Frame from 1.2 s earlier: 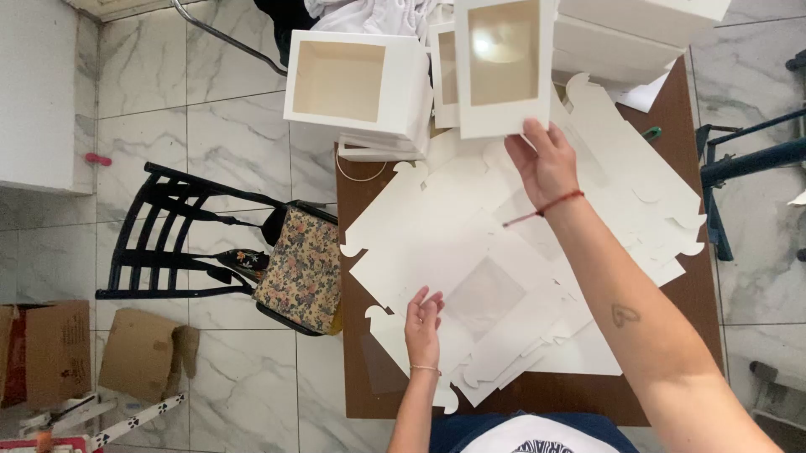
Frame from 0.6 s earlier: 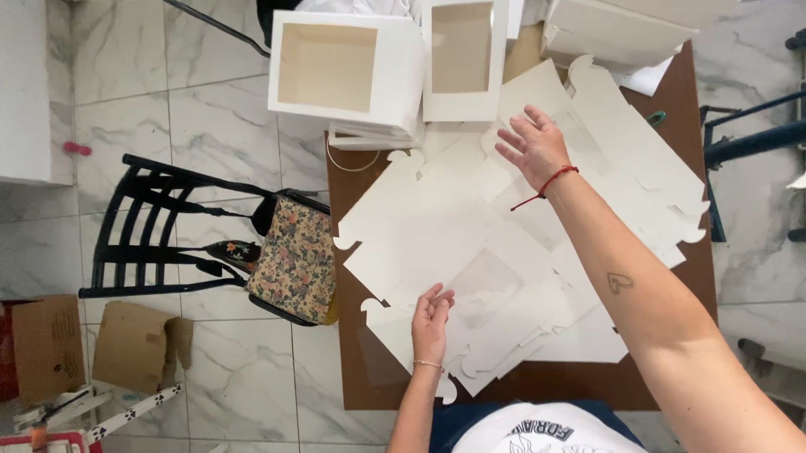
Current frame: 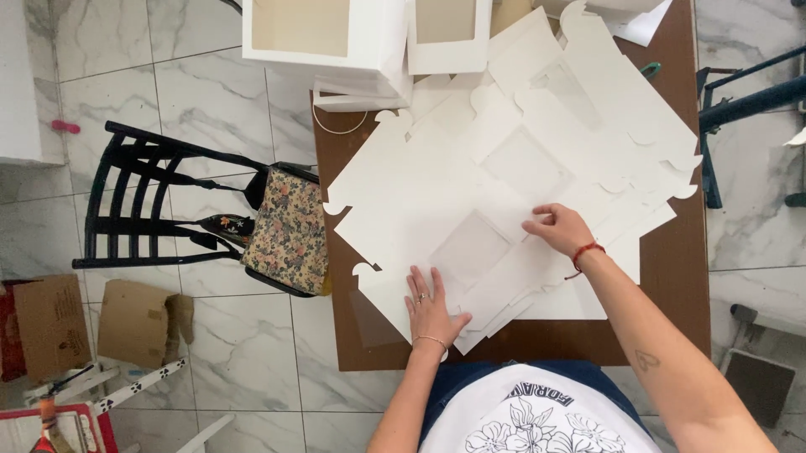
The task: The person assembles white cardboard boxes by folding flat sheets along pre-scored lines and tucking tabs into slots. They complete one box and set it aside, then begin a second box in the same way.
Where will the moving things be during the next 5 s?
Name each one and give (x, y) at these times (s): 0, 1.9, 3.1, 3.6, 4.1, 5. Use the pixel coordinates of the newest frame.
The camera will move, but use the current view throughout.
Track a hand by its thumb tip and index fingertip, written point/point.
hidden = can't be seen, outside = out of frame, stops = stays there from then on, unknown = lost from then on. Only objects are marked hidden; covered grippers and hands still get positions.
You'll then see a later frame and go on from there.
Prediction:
white die-cut cardboard box blank with window: (443, 221) (542, 225) (506, 243) (504, 239) (497, 233) (494, 240)
left hand: (470, 318)/(434, 270) (456, 309)/(443, 296) (448, 321)/(443, 311) (456, 329)/(447, 319) (483, 344)/(478, 321) (464, 307)/(472, 304)

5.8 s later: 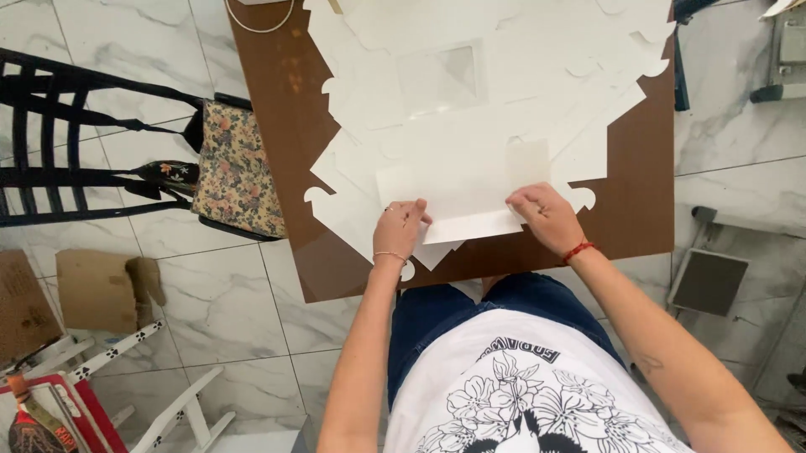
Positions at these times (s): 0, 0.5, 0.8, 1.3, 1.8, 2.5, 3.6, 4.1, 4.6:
white die-cut cardboard box blank with window: (451, 138) (455, 143) (451, 139) (453, 139) (449, 138) (460, 136) (465, 139) (465, 138) (474, 148)
left hand: (425, 197)/(431, 219) (561, 195)/(533, 175) (520, 195)/(518, 178) (510, 203)/(512, 192) (372, 216)/(385, 185) (455, 208)/(451, 199) (464, 215)/(464, 214) (453, 206)/(448, 199) (468, 213)/(459, 206)
right hand: (511, 199)/(514, 200) (514, 243)/(528, 235) (511, 244)/(521, 231) (517, 210)/(519, 215) (448, 225)/(454, 218) (449, 235)/(460, 243) (464, 230)/(480, 225) (470, 236)/(478, 225) (485, 241)/(496, 233)

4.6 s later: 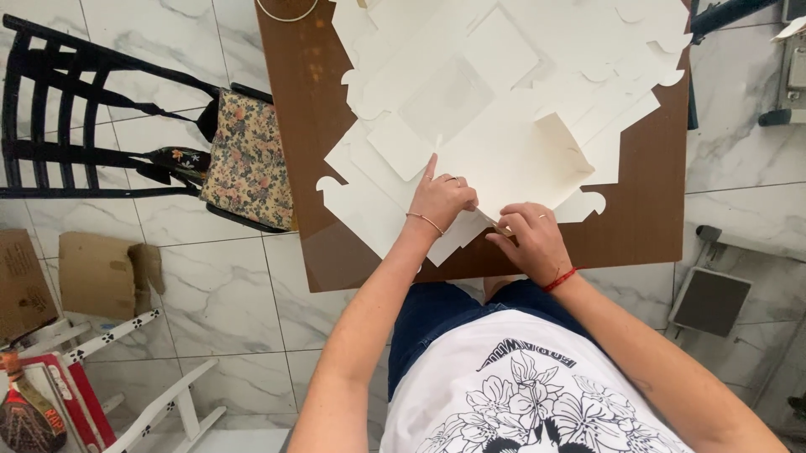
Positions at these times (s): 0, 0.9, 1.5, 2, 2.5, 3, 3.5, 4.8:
white die-cut cardboard box blank with window: (485, 141) (502, 154) (472, 161) (477, 171) (478, 179) (483, 142) (483, 127) (489, 116)
left hand: (475, 206)/(466, 199) (441, 159)/(378, 114) (412, 178)/(405, 171) (456, 197)/(430, 168) (398, 218)/(384, 211) (415, 210)/(398, 193) (488, 219)/(462, 183) (448, 233)/(456, 213)
right hand: (491, 233)/(503, 225) (589, 100)/(567, 62) (529, 157)/(537, 143) (496, 199)/(517, 158) (558, 222)/(559, 200) (555, 186)/(562, 174) (496, 208)/(501, 170) (519, 246)/(509, 215)

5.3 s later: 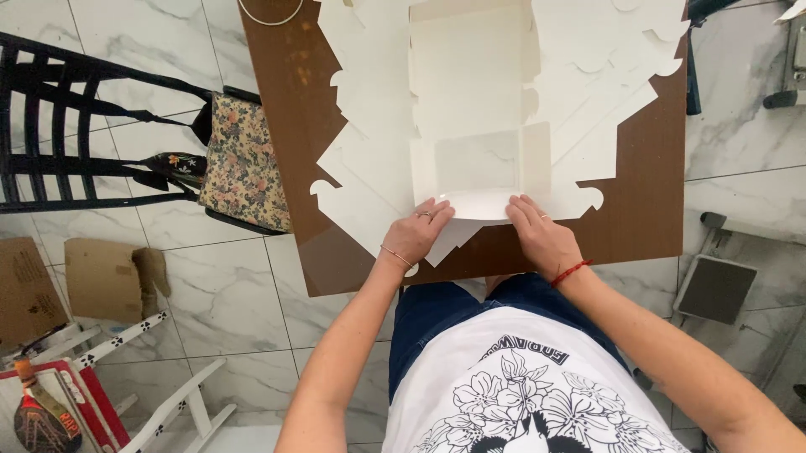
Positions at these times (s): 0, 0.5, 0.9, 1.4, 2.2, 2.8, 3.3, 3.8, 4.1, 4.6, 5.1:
white die-cut cardboard box blank with window: (476, 113) (477, 109) (471, 110) (535, 144) (480, 180) (476, 166) (466, 181) (459, 191) (447, 193) (443, 200) (448, 200)
left hand: (441, 219)/(448, 211) (441, 177)/(431, 169) (457, 188)/(454, 184) (506, 163)/(500, 147) (412, 183)/(404, 161) (528, 148)/(527, 145) (516, 145)/(519, 146) (504, 148)/(507, 153) (510, 159)/(505, 168) (492, 151)/(477, 157) (503, 149)/(485, 157)
right hand: (522, 222)/(510, 209) (515, 161)/(509, 154) (525, 215)/(562, 190) (620, 168)/(607, 127) (533, 131)/(546, 104) (542, 87)/(543, 90) (513, 136)/(525, 107) (498, 168)/(514, 119) (514, 166)/(536, 157) (531, 155)/(538, 166) (522, 160)/(528, 163)

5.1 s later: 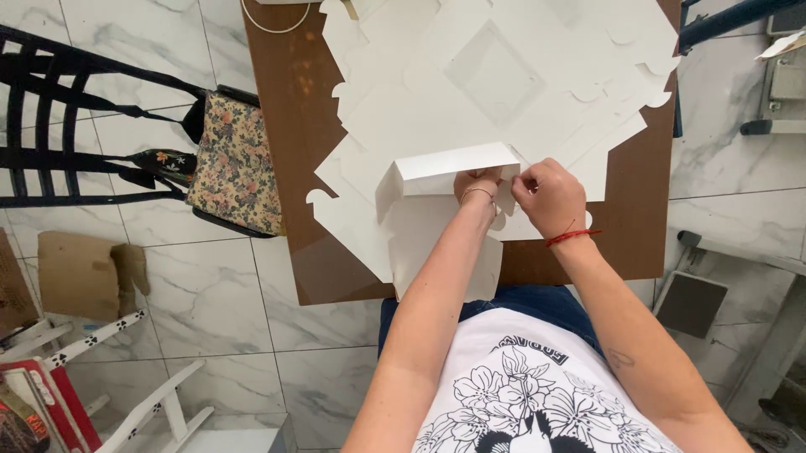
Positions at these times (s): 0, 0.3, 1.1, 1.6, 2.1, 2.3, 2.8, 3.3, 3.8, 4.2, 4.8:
white die-cut cardboard box blank with window: (443, 214) (443, 211) (443, 210) (457, 206) (452, 205) (450, 198) (461, 188) (456, 200) (446, 199) (444, 200) (425, 214)
left hand: (499, 166)/(480, 173) (502, 160)/(490, 165) (503, 171)/(491, 175) (479, 179)/(467, 179) (397, 160)/(392, 146) (401, 156)/(400, 158) (421, 174)/(423, 168) (427, 173)/(428, 176) (408, 158)/(398, 149) (502, 238)/(471, 237) (471, 256)/(473, 248)
right hand: (517, 180)/(523, 183) (518, 175)/(523, 179) (509, 184)/(516, 188) (516, 177)/(526, 178) (435, 125)/(415, 112) (434, 107)/(433, 110) (440, 132)/(439, 136) (453, 137)/(451, 142) (478, 132)/(469, 113) (508, 201)/(501, 196) (480, 214)/(484, 208)

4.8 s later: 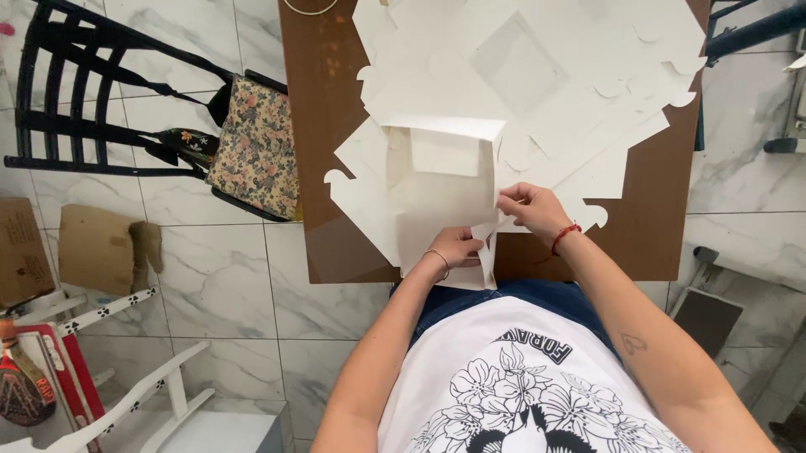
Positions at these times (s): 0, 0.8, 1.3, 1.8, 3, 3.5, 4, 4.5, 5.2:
white die-cut cardboard box blank with window: (441, 199) (451, 219) (464, 213) (450, 200) (456, 248) (463, 215) (490, 190) (472, 173) (468, 165)
left hand: (484, 243)/(486, 237) (481, 234)/(486, 237) (503, 266)/(495, 236) (491, 244)/(488, 234) (493, 251)/(488, 243) (487, 222)/(475, 218) (508, 199)/(483, 196) (450, 212)/(445, 206) (418, 213)/(420, 187)
right hand: (496, 200)/(500, 196) (505, 235)/(505, 224) (507, 230)/(507, 214) (500, 218)/(505, 208) (499, 259)/(503, 239) (509, 260)/(512, 248) (517, 229)/(525, 225) (520, 212)/(529, 216) (432, 171)/(406, 153)

